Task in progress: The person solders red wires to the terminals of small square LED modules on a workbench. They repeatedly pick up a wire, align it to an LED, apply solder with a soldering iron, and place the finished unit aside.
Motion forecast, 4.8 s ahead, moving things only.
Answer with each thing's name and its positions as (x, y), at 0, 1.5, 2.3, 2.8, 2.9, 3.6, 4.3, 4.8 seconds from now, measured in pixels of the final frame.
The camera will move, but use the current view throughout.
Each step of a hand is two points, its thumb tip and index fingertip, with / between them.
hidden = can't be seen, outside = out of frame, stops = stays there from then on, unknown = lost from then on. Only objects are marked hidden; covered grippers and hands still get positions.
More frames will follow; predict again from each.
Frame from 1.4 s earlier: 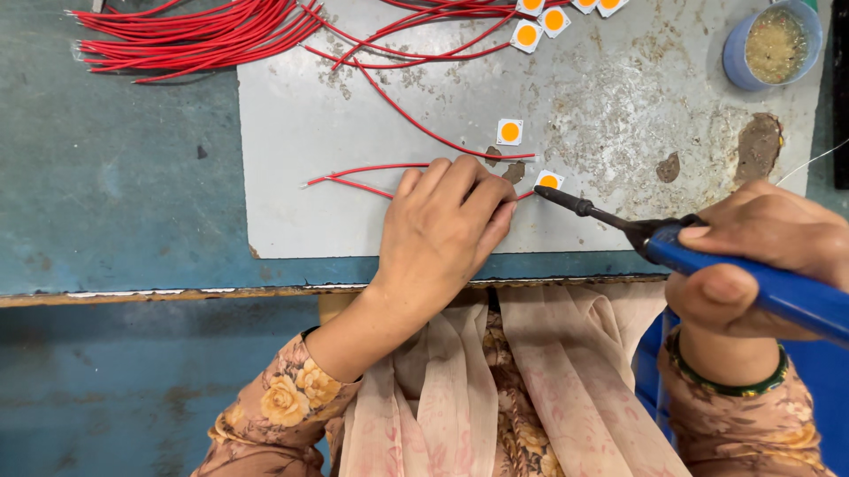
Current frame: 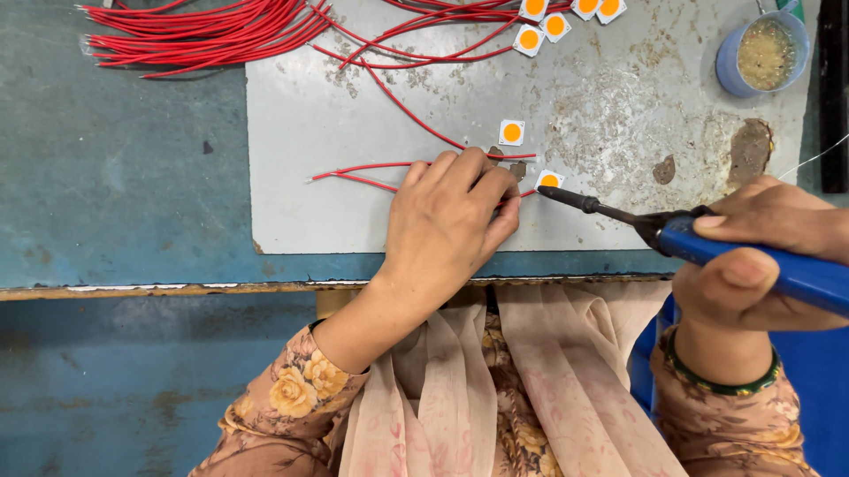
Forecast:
blue soldering iron: (690, 238) (697, 212) (674, 254) (775, 249) (791, 246) (785, 196) (694, 171) (664, 178)
red wire: (390, 188) (398, 187) (398, 188) (399, 189) (398, 189) (459, 224) stops
red wire: (405, 164) (405, 164) (405, 164) (405, 164) (405, 164) (426, 159) (410, 156) (407, 156)
red wire: (422, 125) (422, 125) (422, 125) (422, 125) (422, 125) (402, 110) (405, 153) (362, 166)
left hand: (514, 200)/(505, 194) (516, 195)/(507, 186) (514, 193)/(505, 185) (514, 195)/(505, 185) (514, 195)/(505, 185) (490, 177)/(487, 148) (476, 163)/(476, 149) (480, 166)/(477, 155)
right hand: (747, 248)/(722, 215) (766, 199)/(735, 200) (708, 258)/(725, 219) outside/(793, 250) outside/(806, 255) outside/(815, 198) (785, 187)/(763, 146) (723, 196)/(712, 155)

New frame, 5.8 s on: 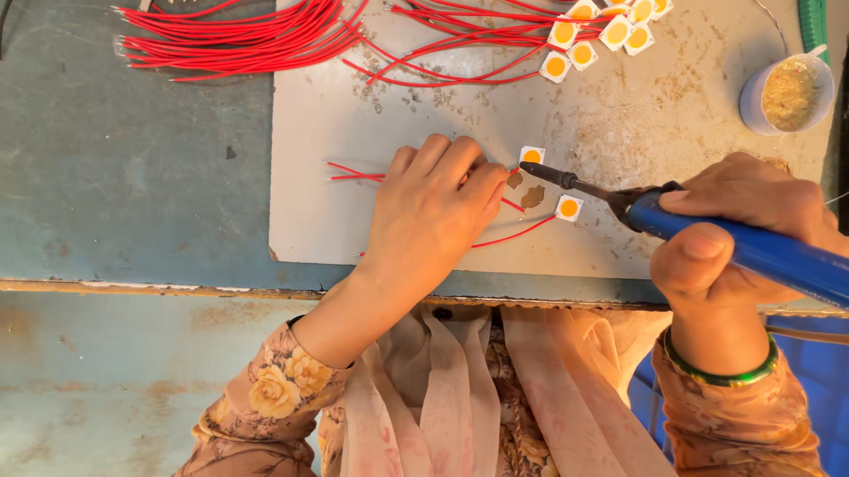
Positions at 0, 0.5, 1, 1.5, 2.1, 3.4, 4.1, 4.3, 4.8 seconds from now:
blue soldering iron: (659, 216) (642, 219) (682, 199) (670, 194) (666, 190) (663, 190) (653, 184) (649, 187) (709, 185)
right hand: (702, 241)/(716, 190) (700, 236)/(720, 182) (744, 218)/(750, 169) (728, 210)/(736, 166) (729, 203)/(735, 164) (731, 193)/(730, 158) (705, 180)/(711, 157) (690, 183)/(702, 158) (766, 190)/(737, 159)

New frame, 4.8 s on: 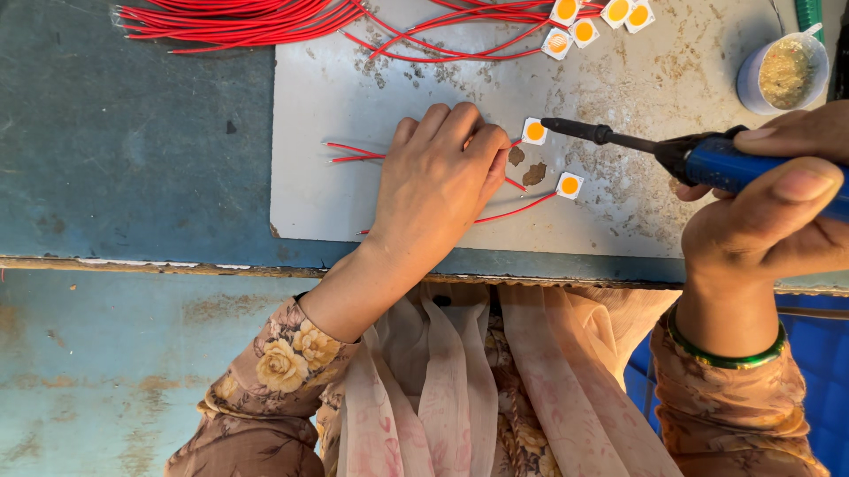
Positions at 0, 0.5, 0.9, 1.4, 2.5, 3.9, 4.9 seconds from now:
blue soldering iron: (710, 160) (804, 190) (776, 180) (769, 197) (685, 325) (679, 287) (685, 293)
metal file with pale handle: hidden hidden hidden outside outside outside (848, 358)
red wire: (378, 155) (427, 164) (429, 122) hidden hidden hidden hidden
left hand: (501, 153)/(491, 153) (487, 187)/(508, 163) (426, 55)/(438, 52) outside (628, 336)/(644, 335) (656, 312)/(648, 301) (687, 312)/(672, 306)
right hand: (767, 160)/(736, 135) outside/(822, 196) outside/(790, 190) (831, 211)/(777, 207) (696, 361)/(677, 353) outside (815, 428)/outside

